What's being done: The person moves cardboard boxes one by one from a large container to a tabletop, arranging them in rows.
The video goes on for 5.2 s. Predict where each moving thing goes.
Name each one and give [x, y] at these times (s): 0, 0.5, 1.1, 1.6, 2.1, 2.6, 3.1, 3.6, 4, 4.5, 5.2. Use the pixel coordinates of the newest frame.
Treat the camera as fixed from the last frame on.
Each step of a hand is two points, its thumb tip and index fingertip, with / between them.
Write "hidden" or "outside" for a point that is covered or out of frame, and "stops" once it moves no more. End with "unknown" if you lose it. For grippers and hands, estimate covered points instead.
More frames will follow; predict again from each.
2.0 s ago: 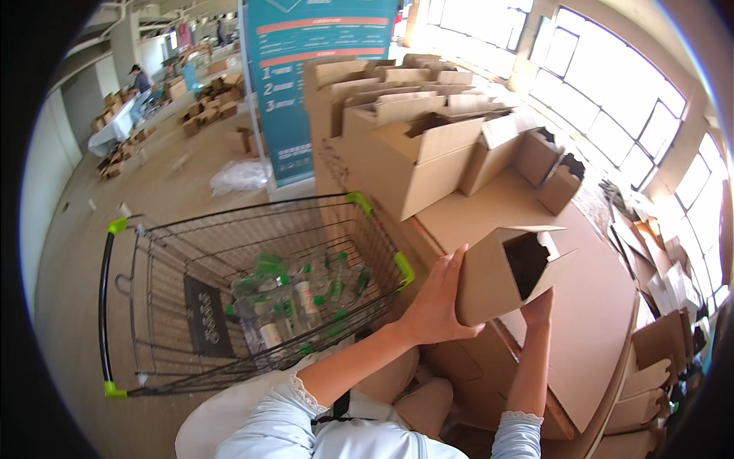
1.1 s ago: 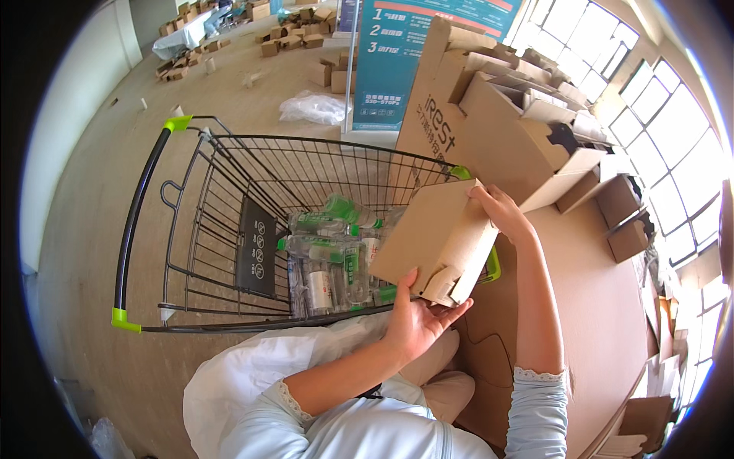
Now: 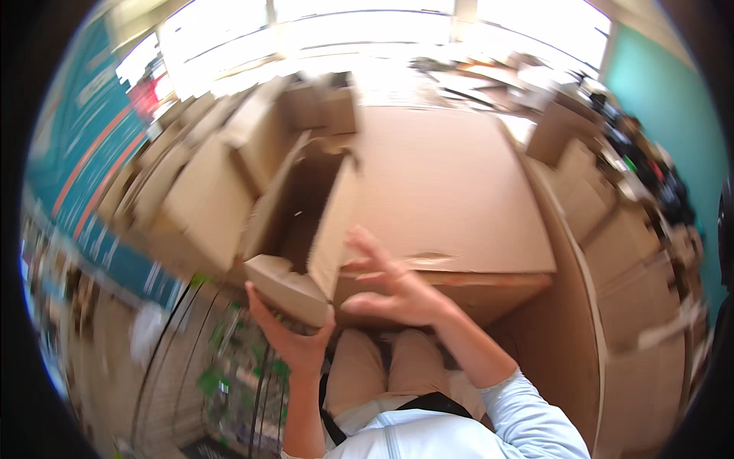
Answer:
open brown cardboard box: [302, 229] [399, 200] [417, 181] [391, 179] [398, 152] [587, 91] [613, 136] stops
large open brown cardboard box: [204, 207] [204, 207] [204, 207] [204, 207] [204, 207] [204, 207] [204, 207] [204, 207] [204, 207] [204, 207] [239, 207]
left hand: [334, 311]/[252, 284] [409, 287]/[373, 246] [395, 269]/[397, 234] [391, 248]/[341, 204] [396, 202]/[339, 163] [595, 112]/[556, 68] [607, 154]/[586, 100] [609, 152]/[588, 99] [427, 140]/[419, 112] [146, 259]/[142, 256] [212, 255]/[223, 260]
right hand: [351, 301]/[361, 226] [410, 246]/[444, 222] [412, 233]/[478, 199] [411, 218]/[411, 205] [431, 201]/[445, 183] [465, 230]/[468, 210] [464, 230]/[460, 218] [467, 231]/[466, 216] [479, 228]/[477, 217] [462, 220]/[460, 208] [266, 200]/[267, 197]

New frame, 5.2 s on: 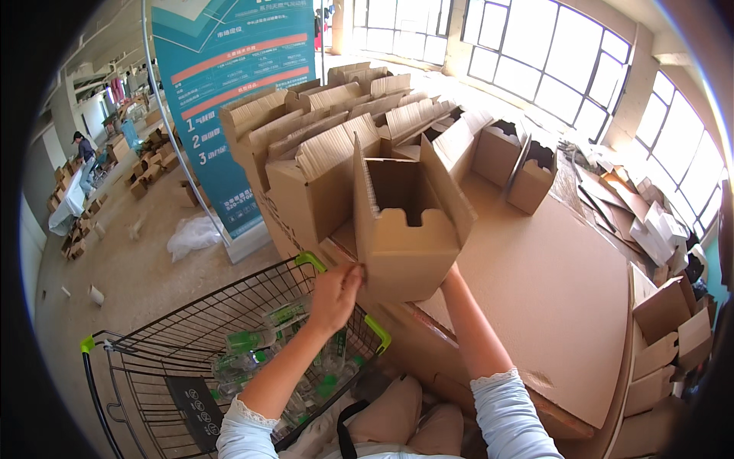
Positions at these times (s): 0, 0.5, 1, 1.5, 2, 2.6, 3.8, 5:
large open brown cardboard box: [407, 224] [437, 241] [453, 257] [410, 299] [297, 338] [257, 340] [349, 313] [668, 375]
left hand: [362, 264]/[363, 270] [354, 261]/[364, 266] [376, 237]/[393, 241] [305, 322]/[338, 304] [262, 407]/[268, 367] [239, 399]/[287, 375] [306, 430]/[305, 390] [573, 344]/[577, 301]
right hand: [432, 231]/[428, 225] [512, 255]/[494, 249] [504, 296]/[486, 289] [500, 292]/[472, 292] [399, 281]/[379, 293] [310, 239]/[320, 254] [533, 369]/[495, 283] unknown

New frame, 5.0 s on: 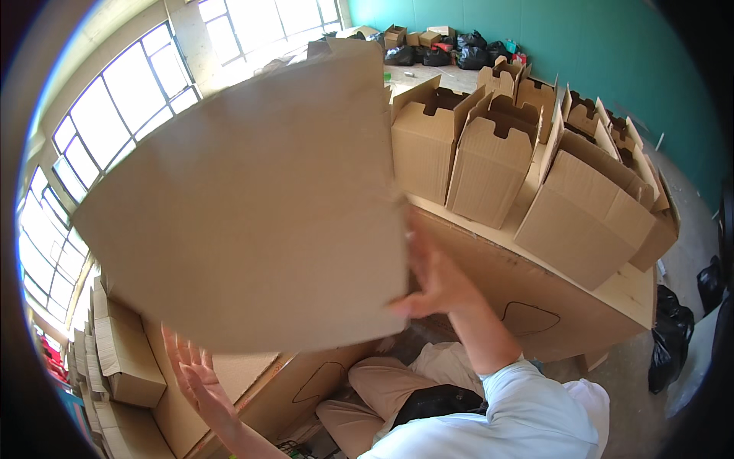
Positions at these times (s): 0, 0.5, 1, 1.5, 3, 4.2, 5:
large open brown cardboard box: [247, 207] [438, 1] [369, 38] [361, 48] [346, 72] stops
small open brown cardboard box: [147, 260] [147, 260] [147, 260] [147, 260] [144, 263] [197, 360] outside
left hand: [180, 368]/[169, 333] [243, 375]/[217, 355] [252, 393]/[225, 375] [246, 394]/[221, 380] [152, 273]/[152, 269] [242, 411]/[187, 418] outside
right hand: [393, 310]/[402, 179] [420, 29]/[507, 3] [349, 64]/[405, 28] [352, 86]/[401, 49] [218, 314]/[210, 300] [202, 302]/[200, 309] outside/[177, 452]

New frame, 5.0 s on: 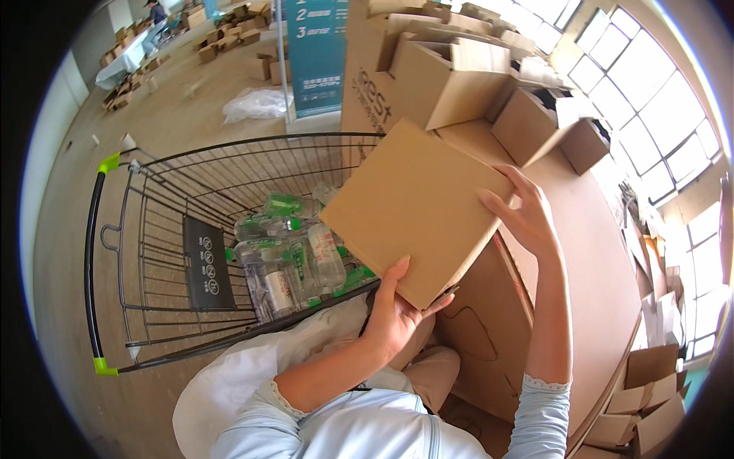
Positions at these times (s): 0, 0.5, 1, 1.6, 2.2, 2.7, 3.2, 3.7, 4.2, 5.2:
small open brown cardboard box: [415, 212] [367, 210] [463, 189] [607, 275] hidden hidden hidden hidden hidden hidden
left hand: [402, 259]/[422, 252] [371, 248]/[411, 241] [456, 279]/[431, 237] [545, 293]/[539, 246] unknown
right hand: [484, 195]/[494, 171] [399, 147]/[412, 135] [552, 212]/[556, 190] [539, 359]/[562, 349] [541, 379]/[554, 366] [541, 373]/[547, 354] [532, 364]/[540, 348] [541, 383]/[555, 374] [553, 202]/[552, 200] [564, 138]/[556, 140]

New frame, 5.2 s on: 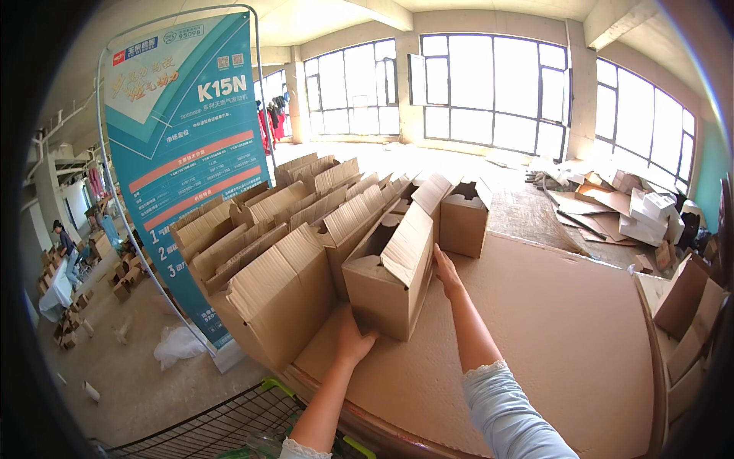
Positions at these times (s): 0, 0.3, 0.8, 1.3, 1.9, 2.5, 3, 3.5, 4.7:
long open brown cardboard box: [392, 264] [416, 311] [484, 377] [391, 451] outside outside outside [634, 419] [660, 308]
left hand: [377, 332]/[354, 299] [383, 376]/[352, 326] outside/[397, 394] outside outside outside outside outside/[538, 458] [635, 370]/[627, 333]
right hand: [435, 244]/[433, 246] [474, 297]/[468, 305] [525, 371]/[518, 352] [484, 428]/[473, 377] [238, 429]/[251, 398] [245, 416]/[268, 391] [521, 449]/[527, 417] outside/[632, 436] [645, 355]/[663, 344]

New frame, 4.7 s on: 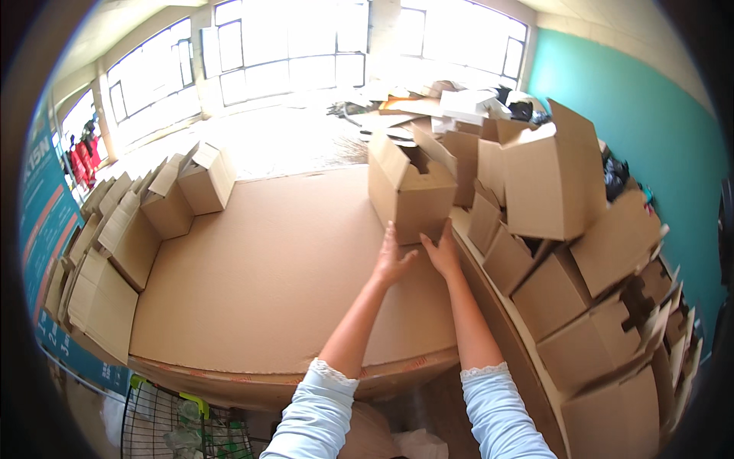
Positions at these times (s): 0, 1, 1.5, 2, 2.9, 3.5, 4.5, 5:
open brown cardboard box: [206, 179] [203, 177] [195, 187] [187, 226] [219, 222] [225, 264] [227, 348] [166, 429]
left hand: [416, 252]/[386, 221] [208, 170]/[196, 171] [193, 191]/[188, 199] [170, 249]/[163, 259] [169, 262]/[154, 249] [198, 311]/[185, 293] [230, 429]/[216, 404] outside/[186, 438]
right hand: [421, 235]/[449, 218] [381, 289]/[370, 270] [385, 294]/[376, 274] [382, 284]/[375, 267] [243, 204]/[250, 207] [253, 235]/[251, 240] [231, 301]/[234, 293] [121, 399]/[126, 368]

